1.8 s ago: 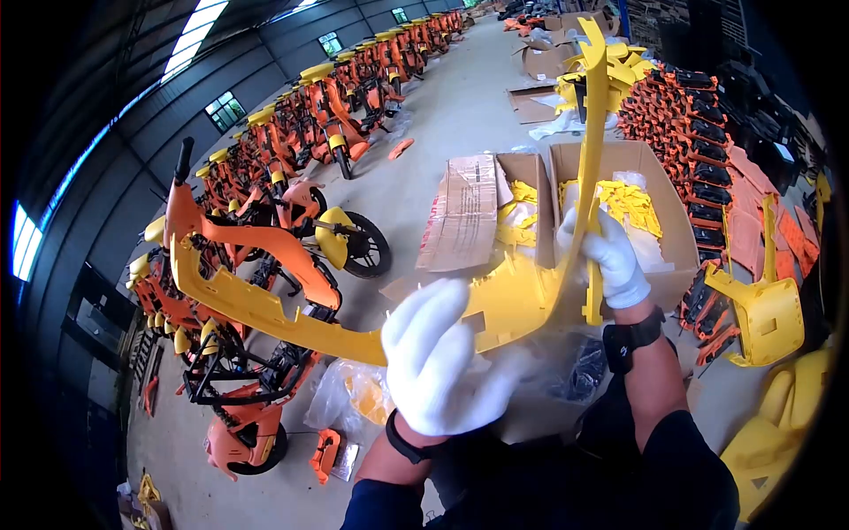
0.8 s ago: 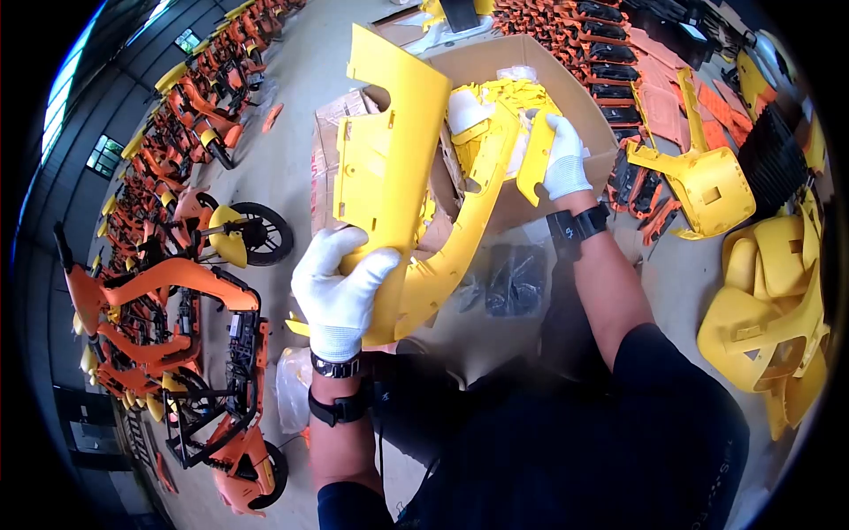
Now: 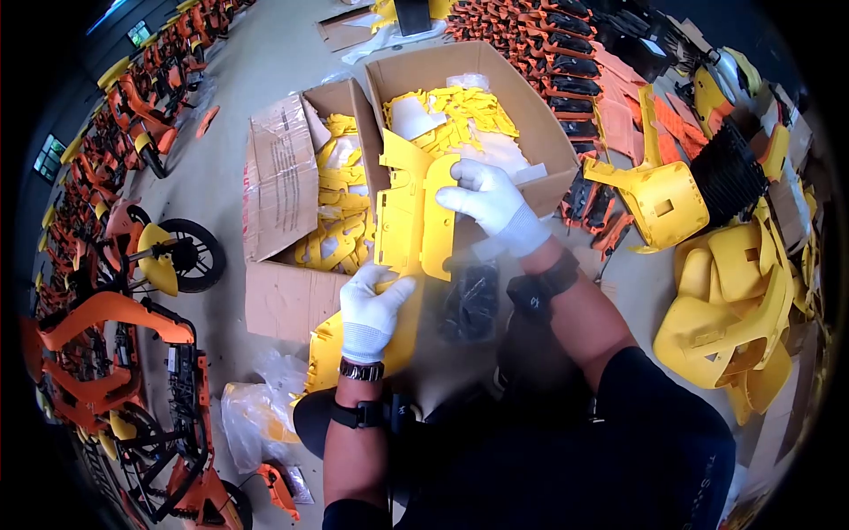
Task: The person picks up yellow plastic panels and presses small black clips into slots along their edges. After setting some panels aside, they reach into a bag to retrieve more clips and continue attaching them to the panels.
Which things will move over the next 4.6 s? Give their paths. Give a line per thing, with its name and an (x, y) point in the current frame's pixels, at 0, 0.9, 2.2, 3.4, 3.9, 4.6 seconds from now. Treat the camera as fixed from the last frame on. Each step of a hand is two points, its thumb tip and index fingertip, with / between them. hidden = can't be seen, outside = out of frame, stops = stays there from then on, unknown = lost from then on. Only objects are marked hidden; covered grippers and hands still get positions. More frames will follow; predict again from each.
large yellow U-shaped plastic panel: (391, 265) (443, 357) (321, 246) (320, 233) (331, 246) (340, 256)
small yellow plastic trim piece: (439, 219) (530, 258) (422, 328) (428, 337) (427, 345) (424, 350)
left hand: (410, 283)/(403, 270) (466, 330)/(454, 304) (358, 314)/(379, 311) (398, 315)/(391, 302) (402, 326)/(394, 314) (407, 333)/(393, 316)
right hand: (441, 195)/(434, 186) (497, 267)/(482, 232) (393, 298)/(394, 298) (393, 300)/(391, 304) (399, 317)/(394, 322) (396, 324)/(393, 325)

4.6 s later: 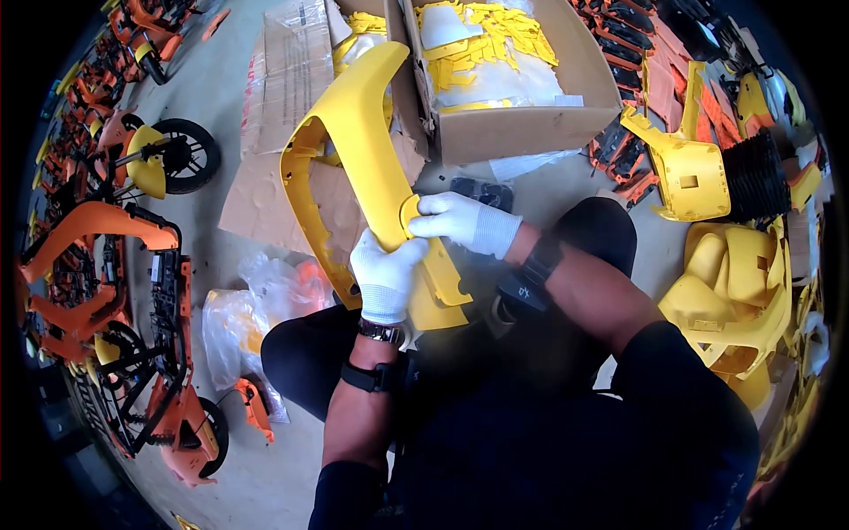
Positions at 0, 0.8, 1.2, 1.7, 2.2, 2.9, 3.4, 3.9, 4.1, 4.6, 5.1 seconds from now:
large yellow U-shaped plastic panel: (352, 139) (333, 151) (334, 151) (347, 157) (363, 180) (339, 173) (331, 172) (334, 167) (338, 167) (327, 177) (339, 174)
small yellow plastic trim piece: (436, 262) (407, 232) (409, 232) (425, 260) (436, 307) (418, 292) (408, 293) (408, 299) (413, 310) (402, 312) (410, 308)
left hand: (420, 239)/(404, 218) (391, 218)/(377, 200) (399, 220)/(383, 199) (413, 244)/(397, 224) (424, 293)/(411, 287) (395, 274)/(386, 261) (372, 275)/(373, 255) (386, 283)/(372, 255) (393, 292)/(380, 260) stops
right hand: (409, 227)/(403, 229) (414, 245)/(401, 245) (416, 271)/(407, 255) (423, 236)/(404, 231) (417, 277)/(416, 278) (402, 244)/(397, 249) (405, 281)/(401, 271) (405, 268)/(394, 270) (408, 278)/(405, 284) (406, 302)/(402, 284) (409, 281)/(416, 287)

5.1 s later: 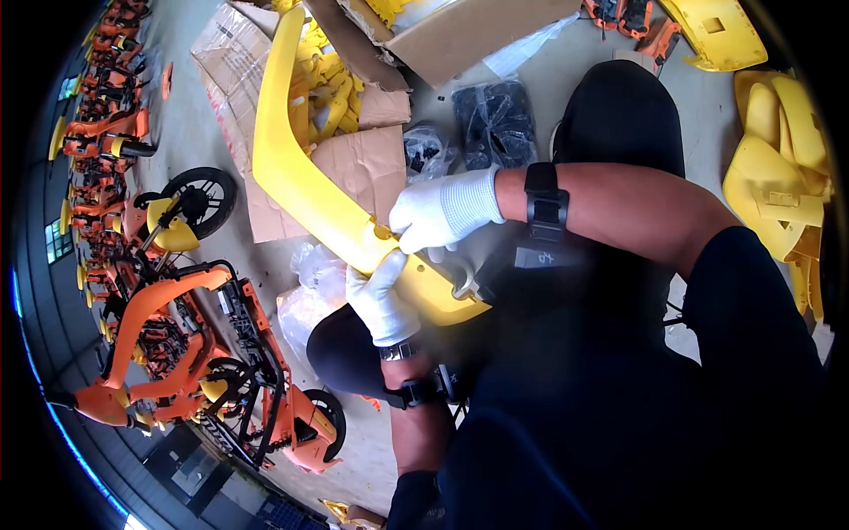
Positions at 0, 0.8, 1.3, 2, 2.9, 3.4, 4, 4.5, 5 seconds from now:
large yellow U-shaped plastic panel: (289, 172) (300, 162) (283, 170) (290, 173) (131, 94) hidden hidden hidden (735, 447)
small yellow plastic trim piece: (418, 272) (418, 271) (381, 280) (378, 278) (254, 339) (201, 427) hidden hidden hidden
left hand: (396, 254)/(374, 230) (407, 254)/(382, 236) (358, 289)/(356, 257) (396, 306)/(372, 265) (274, 369)/(255, 299) (238, 476)/(176, 369) (163, 379)/(157, 250) (446, 60)/(424, 59) (460, 98)/(444, 105)
right hand: (404, 245)/(420, 244) (396, 239)/(411, 230) (411, 301)/(423, 300) (414, 300)/(432, 300) (302, 395)/(286, 325) (249, 251)/(237, 138) (395, 91)/(393, 88) unknown

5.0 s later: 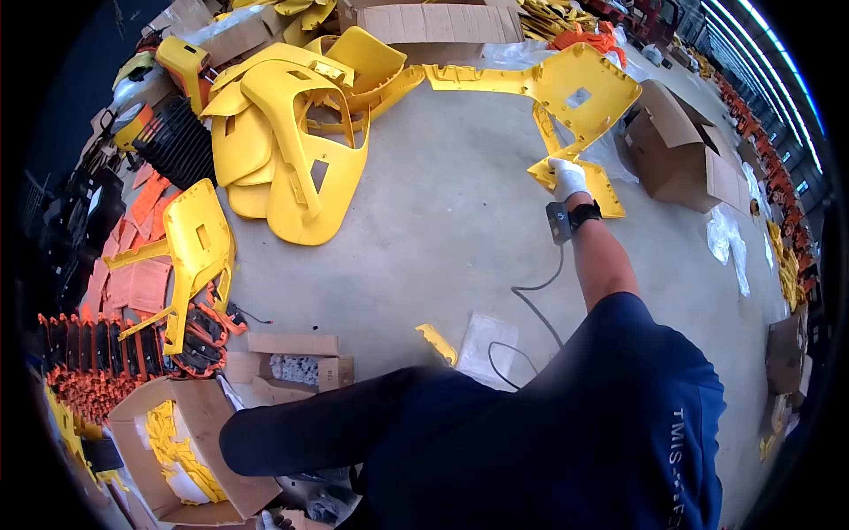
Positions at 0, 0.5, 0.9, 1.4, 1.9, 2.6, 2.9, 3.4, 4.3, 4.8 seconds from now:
large yellow U-shaped plastic panel: (564, 95) (580, 177) (580, 177) (580, 177) (580, 177) (580, 177) (580, 177) (580, 177) hidden hidden
large yellow U-shaped plastic panel: (196, 241) (196, 241) (196, 241) (196, 241) (196, 241) (196, 241) (196, 241) (196, 241) (144, 285) hidden
small cardboard box of clips: (295, 367) (295, 367) (287, 364) (278, 360) (284, 368) (290, 365) (276, 362) stops
left hand: (260, 508)/(268, 512) outside outside outside outside (259, 501)/(272, 510) (264, 516)/(271, 517) outside outside unknown
right hand: (565, 148)/(552, 156) (279, 312)/(286, 317) (279, 352)/(287, 352) (249, 369)/(256, 368) (304, 386)/(310, 383) (338, 384)/(339, 377) (338, 374)/(346, 371) (225, 324)/(215, 296) (72, 321)/(80, 318) unknown

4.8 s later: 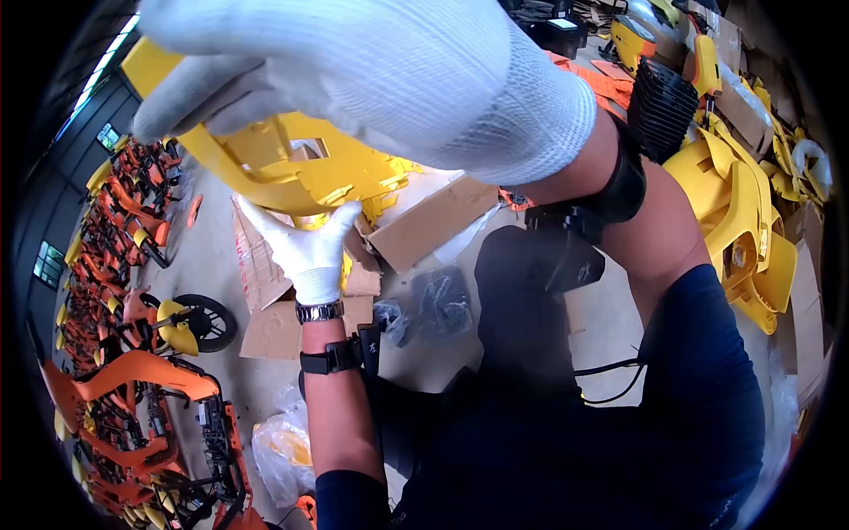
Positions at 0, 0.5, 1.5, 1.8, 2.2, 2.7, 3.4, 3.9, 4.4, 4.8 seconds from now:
large yellow U-shaped plastic panel: (305, 166) (312, 276) (364, 275) (354, 314) (359, 322) (363, 327) (367, 321) stops
small white clip: hidden hidden hidden hidden hidden (524, 216) (388, 234) (386, 233) (385, 232) (378, 235)
left hand: (341, 205)/(249, 196) (182, 331)/(190, 326) (189, 325)/(204, 310) (197, 332)/(208, 320) (200, 341)/(211, 324) (194, 344)/(204, 324) (227, 326)/(222, 303) stops
right hand: (182, 68)/(145, 53) (422, 145)/(414, 147) (533, 324)/(534, 316) (540, 319)/(539, 316) (545, 281)/(540, 281) (533, 216)/(520, 212) (393, 231)/(386, 232) (389, 231)/(390, 233) (390, 228)/(391, 230) (383, 234)/(384, 228)

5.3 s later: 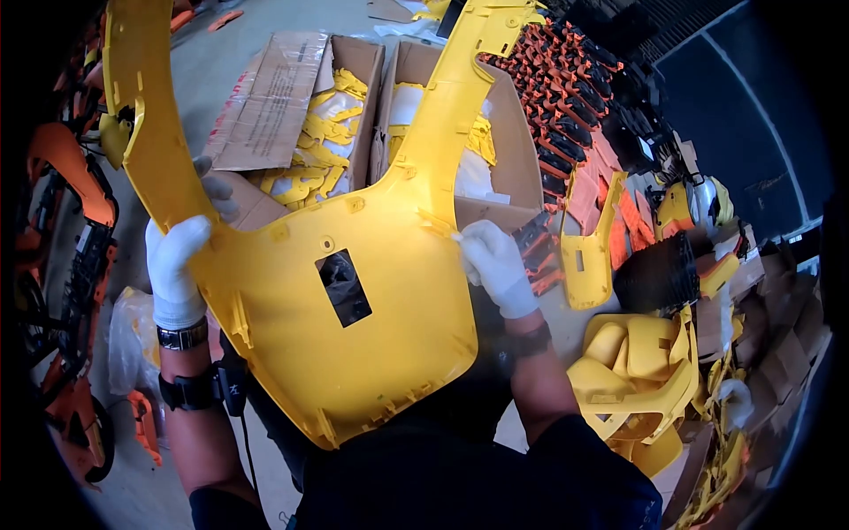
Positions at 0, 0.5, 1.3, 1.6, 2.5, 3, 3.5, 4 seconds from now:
small white clip: (455, 236) (463, 237) (447, 243) (454, 244) (452, 245) (449, 247) (450, 246) (443, 213)
small white clip: hidden hidden hidden (292, 341) (268, 321) (259, 321) (261, 308) (250, 265)
left hand: (195, 219)/(200, 163) (198, 220)/(200, 165) (228, 197)/(229, 163) (235, 193)/(236, 163) (247, 185)/(246, 158) (256, 179)/(251, 156) (245, 179)/(246, 154) (240, 133)/(241, 119)
right hand: (463, 238)/(461, 244) (476, 213)/(461, 220) (299, 323)/(276, 326) (302, 333)/(292, 338) (277, 324)/(276, 315) (260, 325)/(262, 303) (348, 346)/(329, 330) (385, 391)/(369, 387)

